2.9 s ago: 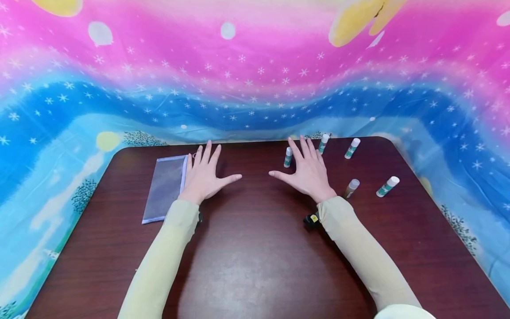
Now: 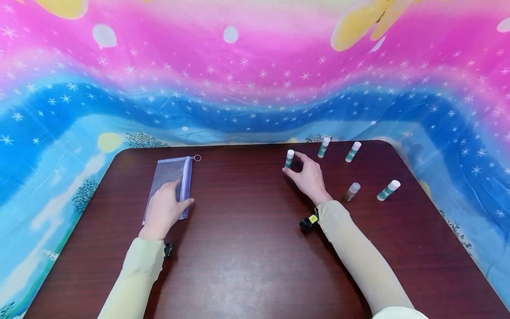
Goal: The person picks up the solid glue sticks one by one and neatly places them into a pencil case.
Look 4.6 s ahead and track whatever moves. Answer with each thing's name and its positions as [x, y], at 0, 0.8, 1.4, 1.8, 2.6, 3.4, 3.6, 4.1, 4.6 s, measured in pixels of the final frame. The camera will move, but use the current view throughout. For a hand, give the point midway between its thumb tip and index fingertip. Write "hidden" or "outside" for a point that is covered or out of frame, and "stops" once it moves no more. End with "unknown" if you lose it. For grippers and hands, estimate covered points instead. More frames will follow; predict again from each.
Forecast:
purple mesh zipper pencil case: [168, 181] [168, 182] [174, 180] [190, 178] [209, 177] [217, 174] [218, 174] [221, 175] [224, 176]
left hand: [187, 190] [182, 193] [180, 187] [193, 183] [210, 182] [222, 179] [224, 179] stops

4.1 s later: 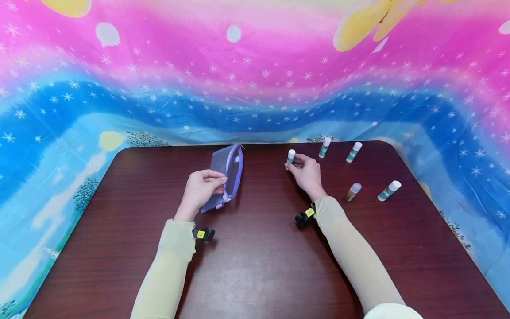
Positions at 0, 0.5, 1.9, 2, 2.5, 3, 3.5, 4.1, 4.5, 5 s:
green and white glue stick: [290, 159] [290, 159] [275, 159] [273, 159] [265, 162] [263, 162] [258, 161] [249, 161] [245, 166] [244, 172]
right hand: [291, 159] [292, 159] [276, 158] [274, 159] [268, 161] [265, 161] [260, 159] [251, 160] [247, 165] [248, 168]

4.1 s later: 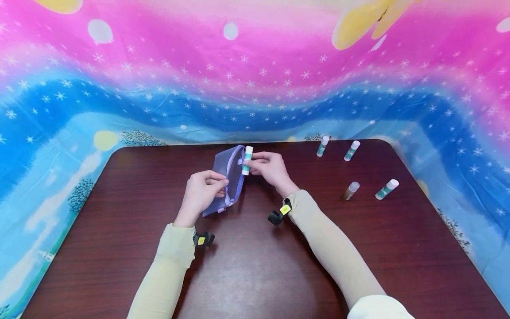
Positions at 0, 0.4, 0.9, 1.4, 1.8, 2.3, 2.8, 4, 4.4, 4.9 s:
green and white glue stick: [247, 160] [243, 165] [241, 171] [219, 169] stops
right hand: [249, 159] [245, 164] [246, 168] [245, 163] [248, 159] [256, 155] [267, 154] [294, 147] [306, 148] [327, 149]

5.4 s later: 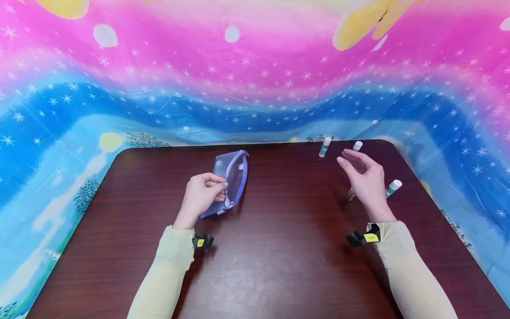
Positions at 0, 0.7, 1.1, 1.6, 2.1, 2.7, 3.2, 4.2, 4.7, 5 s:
brownish glue stick with translucent cap: [351, 195] [351, 195] [351, 195] [351, 195] [354, 191] [354, 189] [352, 185] [335, 178] [323, 176] [317, 174]
right hand: [345, 154] [357, 168] [354, 179] [350, 190] [351, 195] [352, 194] [351, 190] [335, 183] [323, 182] [317, 181]

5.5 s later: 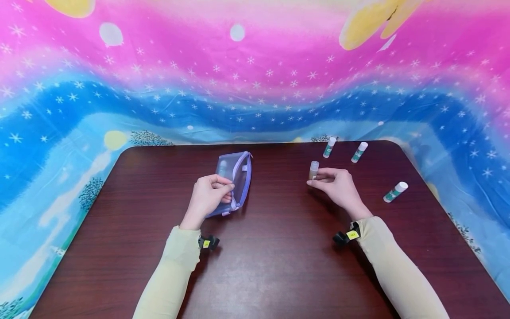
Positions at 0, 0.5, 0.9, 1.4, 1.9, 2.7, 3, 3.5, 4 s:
brownish glue stick with translucent cap: [312, 173] [299, 169] [287, 170] [276, 169] [268, 168] [258, 169] [253, 171] [241, 177] hidden
right hand: [313, 178] [300, 174] [289, 174] [278, 171] [270, 169] [258, 171] [254, 172] stops

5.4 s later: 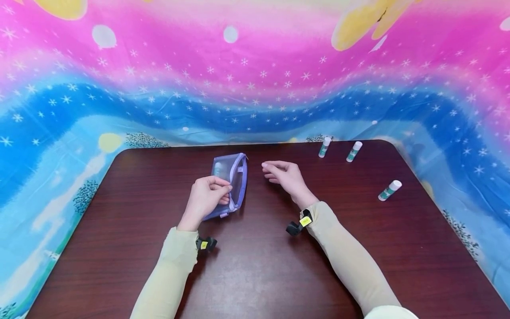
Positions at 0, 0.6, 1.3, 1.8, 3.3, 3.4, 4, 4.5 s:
right hand: [266, 164] [281, 160] [303, 160] [316, 160] [375, 149] [380, 149] [403, 153] [402, 167]

